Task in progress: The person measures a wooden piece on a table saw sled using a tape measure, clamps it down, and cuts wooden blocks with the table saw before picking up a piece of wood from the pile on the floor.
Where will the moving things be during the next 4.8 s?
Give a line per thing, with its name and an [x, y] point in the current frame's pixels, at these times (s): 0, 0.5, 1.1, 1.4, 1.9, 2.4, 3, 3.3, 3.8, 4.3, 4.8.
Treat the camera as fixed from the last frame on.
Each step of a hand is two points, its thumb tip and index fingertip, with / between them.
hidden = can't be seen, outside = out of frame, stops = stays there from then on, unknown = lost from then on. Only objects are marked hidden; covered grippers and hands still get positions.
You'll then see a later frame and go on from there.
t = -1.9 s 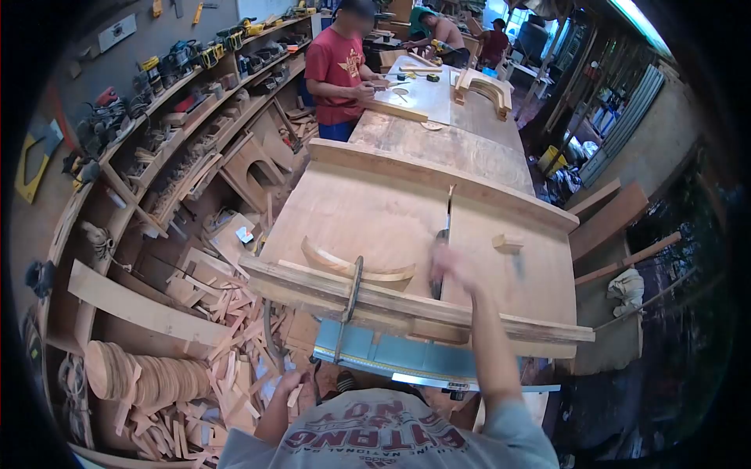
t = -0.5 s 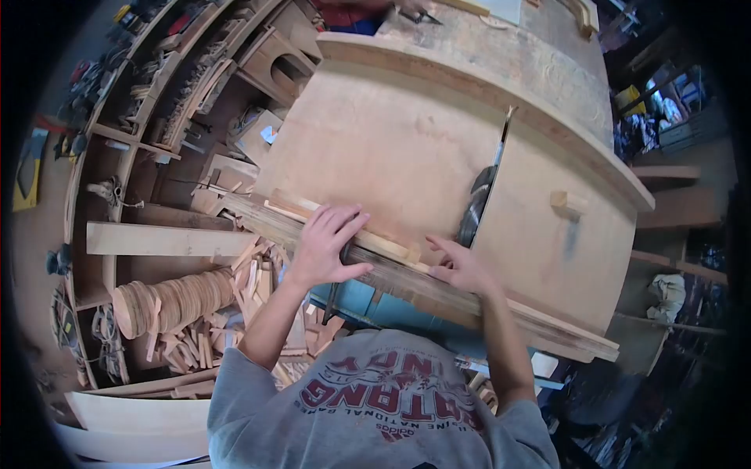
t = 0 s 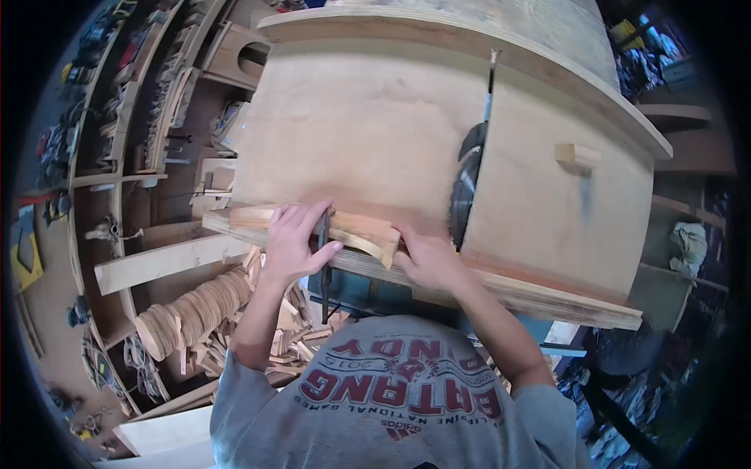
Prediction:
black C-clamp: [323, 246] [311, 241] [314, 232] [315, 229] [317, 231] [313, 228] [310, 230] [310, 230] [307, 234] [301, 230] [313, 221]
blue tape measure with yellow blade: hidden hidden hidden hidden hidden hidden hidden hidden hidden outside [462, 64]
left hand: [341, 246]/[329, 201] [321, 238]/[314, 199] [300, 241]/[303, 202] [299, 237]/[300, 200] [302, 234]/[298, 200] [302, 231]/[296, 197] [305, 231]/[299, 195] [309, 229]/[302, 192] [309, 227]/[303, 195] [310, 232]/[302, 192] [323, 237]/[322, 210]
right hand: [395, 253]/[397, 226] [378, 255]/[385, 223] [399, 103]/[395, 98] outside outside outside outside outside outside outside [447, 83]/[448, 67]

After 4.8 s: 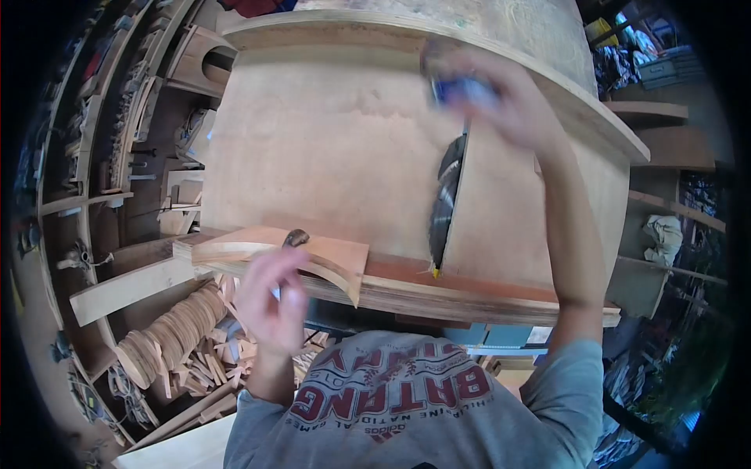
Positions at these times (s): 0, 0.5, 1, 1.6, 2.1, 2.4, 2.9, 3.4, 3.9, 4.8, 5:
blue tape measure with yellow blade: [460, 91] [468, 375] [588, 328] [594, 309] [575, 282] [548, 262] [521, 259] [545, 258] [525, 269] [519, 269] [548, 276]
left hand: [314, 294]/[308, 260] [452, 372]/[443, 368] [371, 339]/[338, 342] [382, 310]/[343, 304] [350, 322]/[342, 303] [438, 295]/[430, 266] [430, 276]/[417, 259] [428, 280]/[415, 269] [415, 286]/[412, 283] [411, 249]/[412, 248] [410, 249]/[409, 249]
right hand: [444, 115]/[442, 92] [456, 379]/[462, 357] [590, 320]/[592, 315] [605, 300]/[609, 302] [576, 274]/[578, 272] [549, 243]/[545, 247] [529, 226]/[522, 232] [533, 248]/[532, 254] [518, 268]/[521, 269] [514, 266]/[514, 268] [542, 275]/[541, 274]

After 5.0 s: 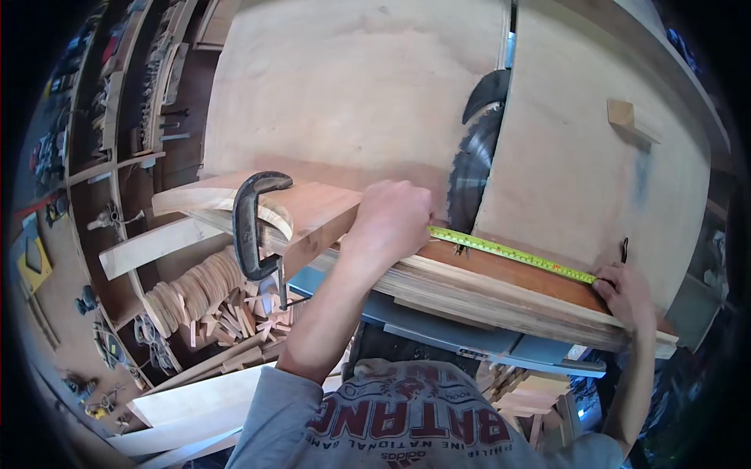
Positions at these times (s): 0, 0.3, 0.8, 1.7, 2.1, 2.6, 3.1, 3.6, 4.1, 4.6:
black C-clamp: [245, 222] [245, 222] [245, 222] [284, 214] [290, 209] [239, 242] [254, 265] [251, 263] stops
left hand: [418, 220]/[419, 219] [375, 297]/[364, 294] [215, 198]/[215, 186] [278, 301]/[295, 292] [289, 302]/[310, 288] [221, 241]/[197, 196] [255, 228]/[268, 194] [261, 226]/[282, 193] [257, 224]/[282, 193] [254, 224]/[280, 192]

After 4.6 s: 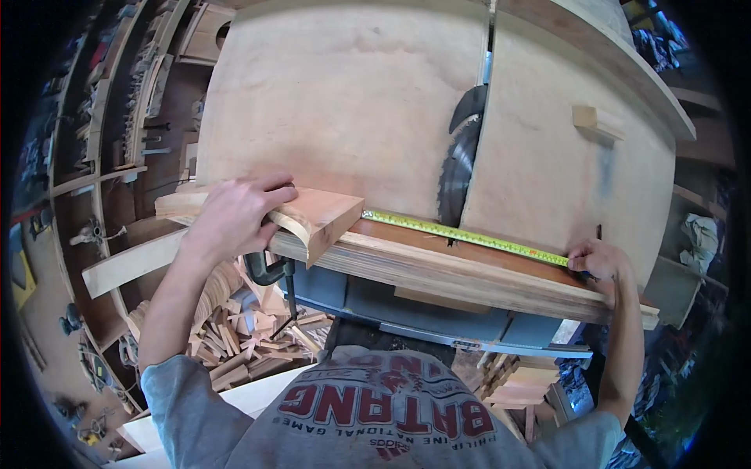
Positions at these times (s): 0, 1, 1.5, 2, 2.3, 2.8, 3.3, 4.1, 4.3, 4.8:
curved wooden piece: [299, 209] [285, 206] [290, 205] [289, 208] [290, 206] [290, 207] [284, 207] stops
black C-clamp: [256, 264] [242, 259] [242, 259] [243, 262] [244, 261] [244, 261] [240, 224] [242, 225] [242, 224] [241, 214]
left hand: [265, 225]/[290, 195] [248, 222]/[274, 191] [259, 221]/[280, 192] [255, 221]/[276, 191] [256, 221]/[276, 193] [256, 221]/[279, 190] [245, 294]/[237, 278] [278, 285]/[291, 288] [276, 285]/[291, 288] [169, 253]/[165, 240]

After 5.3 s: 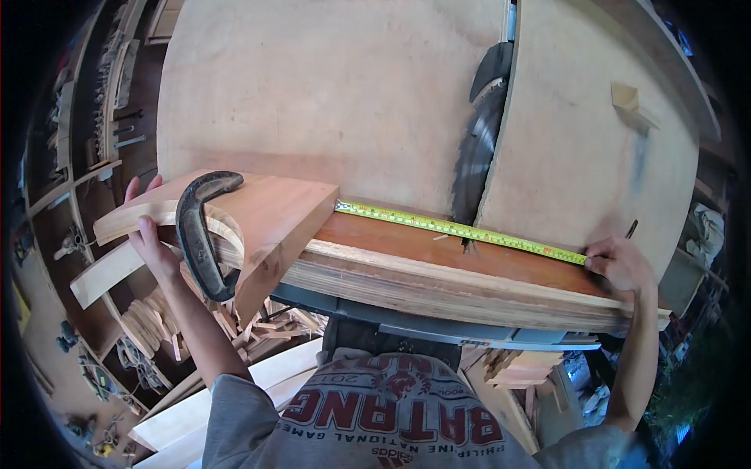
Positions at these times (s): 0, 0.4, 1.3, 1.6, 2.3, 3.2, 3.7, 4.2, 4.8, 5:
left hand: [140, 212]/[137, 182] [134, 209]/[148, 182] [449, 165]/[423, 163] [457, 170]/[437, 169] [455, 161]/[437, 162] [128, 278]/[113, 264] [400, 396]/[392, 359] [459, 158]/[437, 166] [450, 160]/[436, 167] [453, 163]/[435, 170]

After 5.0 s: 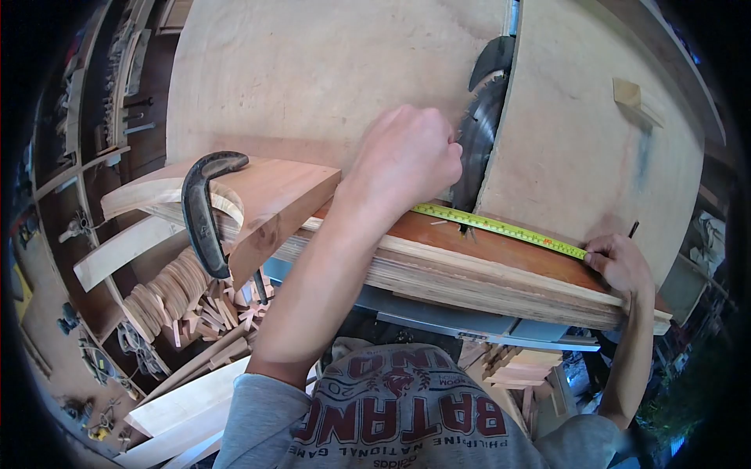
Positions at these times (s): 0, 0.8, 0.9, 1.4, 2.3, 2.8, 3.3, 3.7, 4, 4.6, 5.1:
left hand: [452, 149]/[435, 156] [155, 215]/[124, 190] [158, 191]/[138, 178] [142, 182]/[147, 171] [135, 185]/[149, 169] [132, 185]/[155, 165] [133, 186]/[154, 168] [135, 186]/[151, 170] [133, 187]/[151, 170] [139, 184]/[147, 173] [140, 183]/[148, 172]

